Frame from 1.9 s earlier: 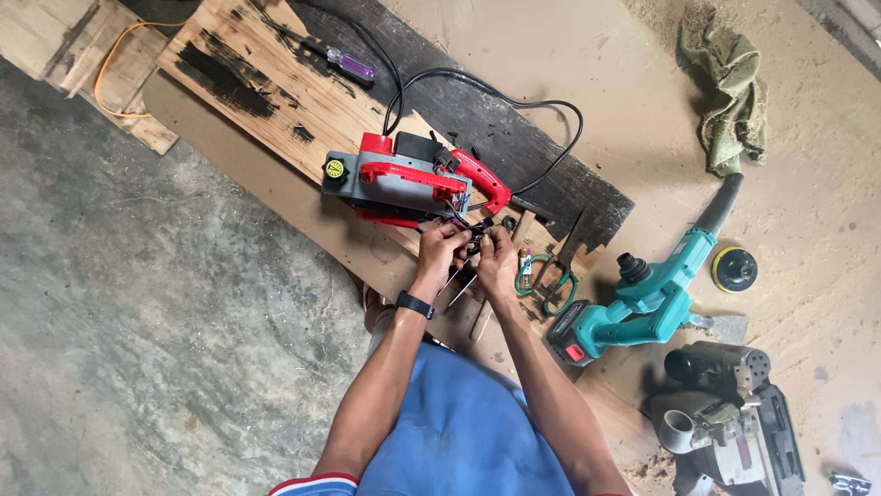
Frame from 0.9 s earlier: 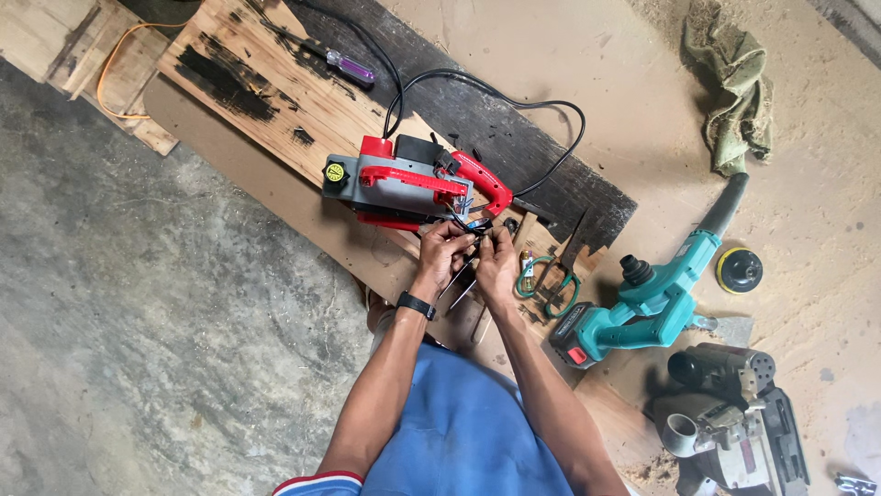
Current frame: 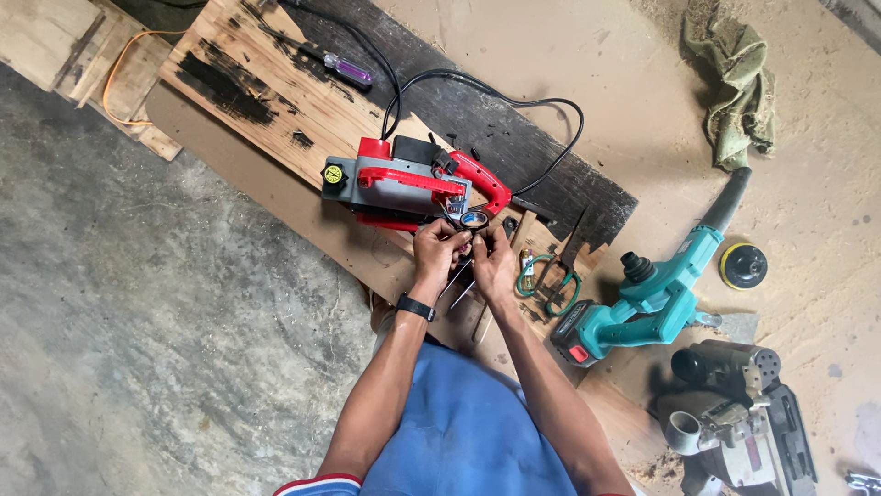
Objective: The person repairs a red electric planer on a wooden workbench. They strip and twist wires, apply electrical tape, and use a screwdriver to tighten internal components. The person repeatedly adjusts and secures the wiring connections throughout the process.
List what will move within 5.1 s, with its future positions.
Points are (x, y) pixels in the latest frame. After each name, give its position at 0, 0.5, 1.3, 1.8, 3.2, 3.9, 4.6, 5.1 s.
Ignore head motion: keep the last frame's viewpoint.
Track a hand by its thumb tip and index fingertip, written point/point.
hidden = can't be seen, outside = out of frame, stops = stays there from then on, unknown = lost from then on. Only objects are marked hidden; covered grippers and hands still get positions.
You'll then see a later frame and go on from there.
black electrical tape roll: (474, 219) (473, 222) (479, 229) (484, 236) (506, 226) (505, 216) (497, 217) (492, 225)
left hand: (469, 234)/(459, 238) (470, 236)/(457, 225) (463, 234)/(443, 217) (455, 233)/(438, 219) (464, 233)/(461, 231) stops
right hand: (480, 238)/(479, 236) (483, 238)/(481, 238) (485, 244)/(479, 236) (489, 231)/(483, 236) (514, 213)/(508, 222) (510, 199)/(511, 211) (490, 218)/(499, 216) (498, 218)/(481, 215)

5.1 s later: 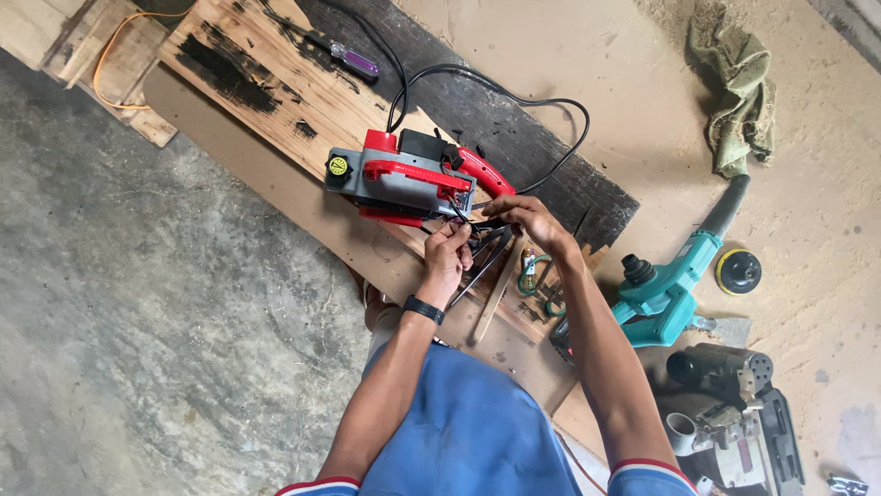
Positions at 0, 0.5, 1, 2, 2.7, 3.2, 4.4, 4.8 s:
black electrical tape roll: (496, 222) (497, 224) (497, 227) (484, 232) (479, 225) (481, 224) (480, 232) (476, 230)
left hand: (469, 224)/(464, 232) (476, 225)/(470, 230) (472, 229)/(470, 232) (472, 229)/(466, 230) (474, 227)/(472, 230) (472, 229)/(469, 232) (467, 231)/(469, 230) (438, 242)/(442, 239)
right hand: (503, 215)/(486, 211) (502, 219)/(485, 218) (494, 210)/(489, 217) (482, 222)/(472, 224) (487, 233)/(493, 227) (486, 229)/(490, 230) (495, 236)/(495, 229) (539, 257)/(546, 241)

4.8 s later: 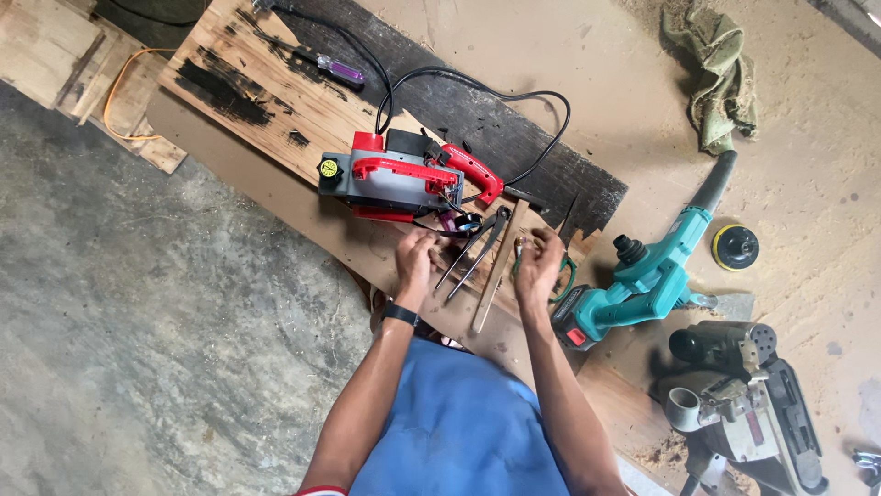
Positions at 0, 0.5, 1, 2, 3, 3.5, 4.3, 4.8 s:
black electrical tape roll: (468, 222) (459, 224) (453, 227) (440, 232) (429, 238) (431, 236) (431, 229) (423, 240)
green-handled scissors: (559, 249) (554, 248) (557, 252) (490, 333) (468, 266) stops
planer's black wire bundle: (449, 230) (454, 217) (460, 217) (455, 222) (451, 222) (450, 219) (444, 220) (442, 225)
left hand: (432, 236)/(435, 234) (443, 231)/(444, 218) (455, 230)/(458, 216) (447, 238)/(446, 237) (439, 243)/(442, 244) (439, 240)/(443, 240) (435, 234)/(435, 236) (435, 242)/(432, 245)
right hand: (530, 243)/(536, 227) (531, 261)/(569, 249) (552, 254)/(573, 250) (472, 356)/(496, 320) (456, 280)/(476, 261) stops

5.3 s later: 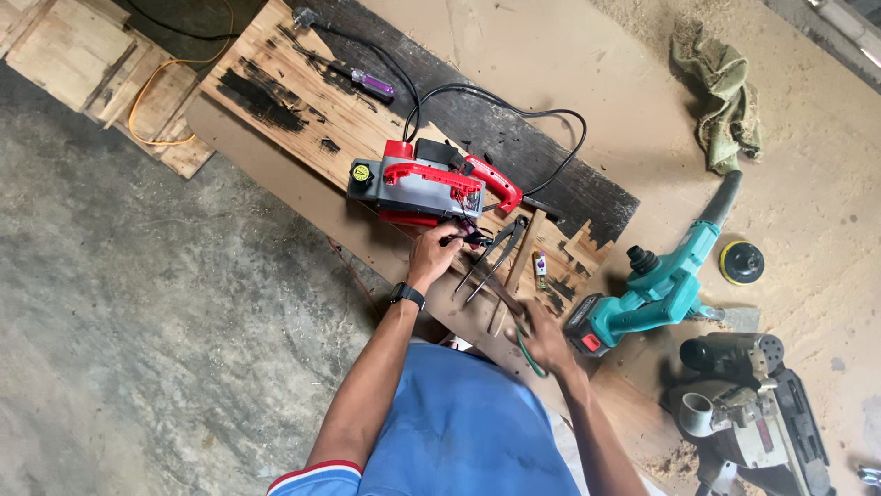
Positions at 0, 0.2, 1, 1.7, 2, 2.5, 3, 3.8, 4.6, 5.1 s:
black electrical tape roll: (446, 240) (449, 240) (451, 236) (446, 240) (393, 249) (328, 117) (355, 116) stops
green-handled scissors: (515, 311) (559, 300) (560, 256) stops
planer's black wire bundle: (468, 230) (470, 231) (470, 230) (476, 224) (476, 221) (474, 223) (481, 223) (481, 233) (485, 226) (483, 223)
left hand: (460, 240)/(458, 231) (460, 242)/(462, 237) (467, 237)/(470, 235) (461, 240)/(460, 236) (405, 240)/(405, 236) (331, 127)/(331, 124) (358, 133)/(357, 133) (477, 234)/(476, 233) (486, 232)/(485, 228) (486, 229)/(480, 225)
right hand: (496, 326)/(518, 303) (534, 306)/(556, 302) (466, 251)/(477, 230) (484, 228)/(487, 223) (483, 226)/(486, 217) (489, 232)/(501, 213) (493, 235)/(516, 208) (491, 237)/(516, 214) (495, 229)/(517, 214) (491, 226)/(507, 222)

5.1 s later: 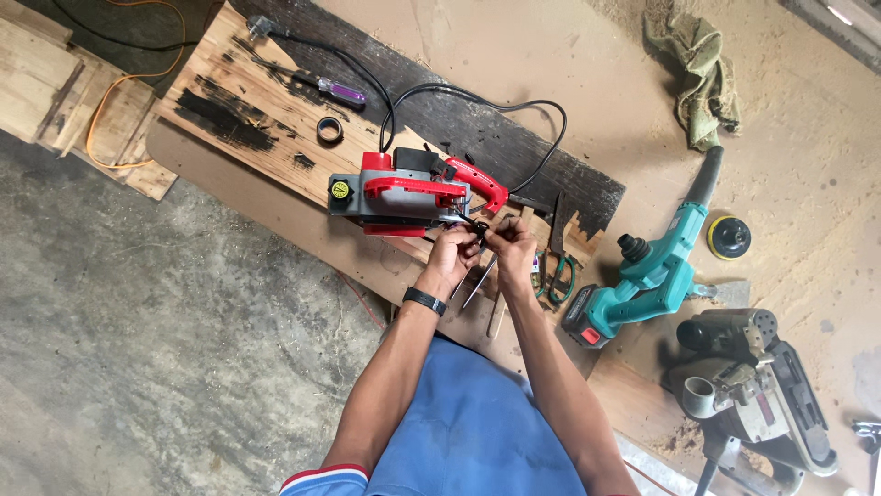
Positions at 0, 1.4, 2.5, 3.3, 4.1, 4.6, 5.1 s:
left hand: (478, 234)/(471, 231) (472, 210)/(471, 218) (473, 204)/(471, 223) (461, 235)/(456, 229) (447, 238)/(446, 233) (460, 237)/(461, 231) (465, 240)/(459, 231)
right hand: (484, 232)/(498, 226) (487, 224)/(486, 225) (481, 233)/(481, 232) (477, 237)/(479, 236) (470, 238)/(468, 236) stops

